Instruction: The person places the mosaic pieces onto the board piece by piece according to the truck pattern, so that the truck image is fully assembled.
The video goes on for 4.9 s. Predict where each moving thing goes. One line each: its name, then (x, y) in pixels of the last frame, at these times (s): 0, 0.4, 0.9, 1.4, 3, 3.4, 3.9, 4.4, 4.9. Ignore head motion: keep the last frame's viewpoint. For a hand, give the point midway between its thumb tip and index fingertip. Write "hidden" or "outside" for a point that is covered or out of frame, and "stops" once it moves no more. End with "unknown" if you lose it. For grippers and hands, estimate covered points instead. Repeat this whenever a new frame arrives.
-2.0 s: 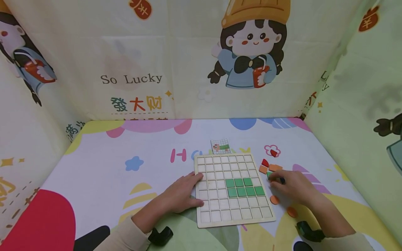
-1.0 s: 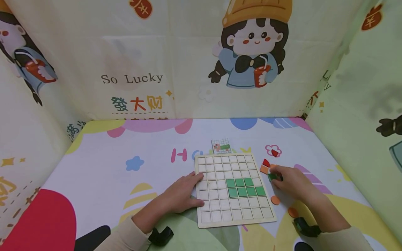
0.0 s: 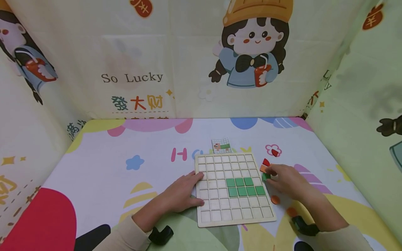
green square tile: (266, 177) (260, 179) (257, 180) stops
right hand: (267, 181) (260, 184) (257, 183) (257, 184) (270, 199) stops

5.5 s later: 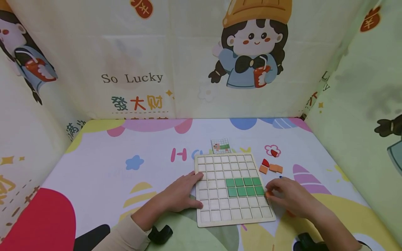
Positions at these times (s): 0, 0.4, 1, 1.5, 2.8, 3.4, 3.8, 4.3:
orange round tile: (269, 195) (262, 195) (255, 198) (254, 199) stops
right hand: (267, 198) (260, 198) (253, 202) (252, 204) (252, 204) (265, 188) (268, 180) (265, 179)

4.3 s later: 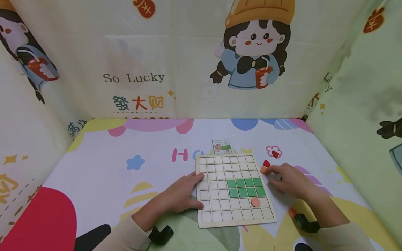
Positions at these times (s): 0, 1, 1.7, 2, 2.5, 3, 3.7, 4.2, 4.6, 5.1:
orange square tile: (264, 169) (264, 170) (265, 171) (265, 172) (265, 172) (263, 173) (248, 181) (236, 187) (227, 191) (224, 192)
right hand: (266, 180) (268, 180) (266, 176) (265, 177) (265, 176) (263, 177) (248, 184) (236, 190) (228, 194) (224, 196)

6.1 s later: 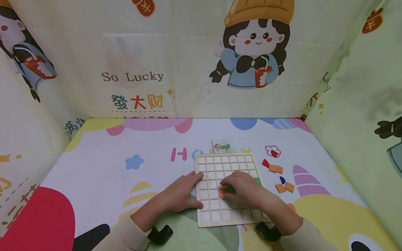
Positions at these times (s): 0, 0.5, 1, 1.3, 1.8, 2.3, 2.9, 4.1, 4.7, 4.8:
orange square tile: (280, 188) (280, 188) (280, 188) (280, 188) (280, 188) (280, 188) (279, 187) (260, 184) (248, 184) (245, 184)
right hand: (222, 193) (242, 188) (264, 187) (274, 189) (282, 192) (281, 191) (280, 192) (260, 188) (248, 188) (245, 189)

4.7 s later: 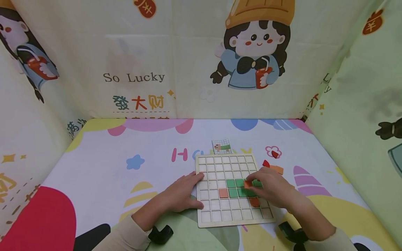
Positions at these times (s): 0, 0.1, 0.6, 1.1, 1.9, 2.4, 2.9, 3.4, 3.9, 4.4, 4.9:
orange square tile: (248, 185) (245, 185) (231, 187) (220, 189) (214, 192) stops
right hand: (248, 189) (246, 189) (232, 191) (220, 192) (213, 194) (213, 196) (213, 195) (213, 195) (216, 191) (245, 182) (268, 183)

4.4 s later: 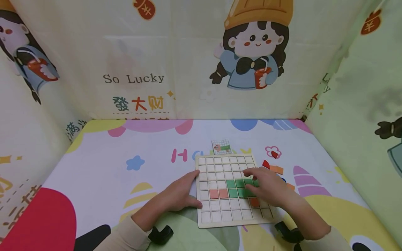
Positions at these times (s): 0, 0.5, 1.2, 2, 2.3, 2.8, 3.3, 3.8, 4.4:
orange square tile: (291, 186) (291, 186) (291, 186) (289, 187) (289, 187) (282, 186) (264, 185) (249, 186) (229, 190)
right hand: (245, 182) (267, 183) (286, 187) (293, 189) (292, 190) (284, 190) (266, 190) (250, 190) (230, 193)

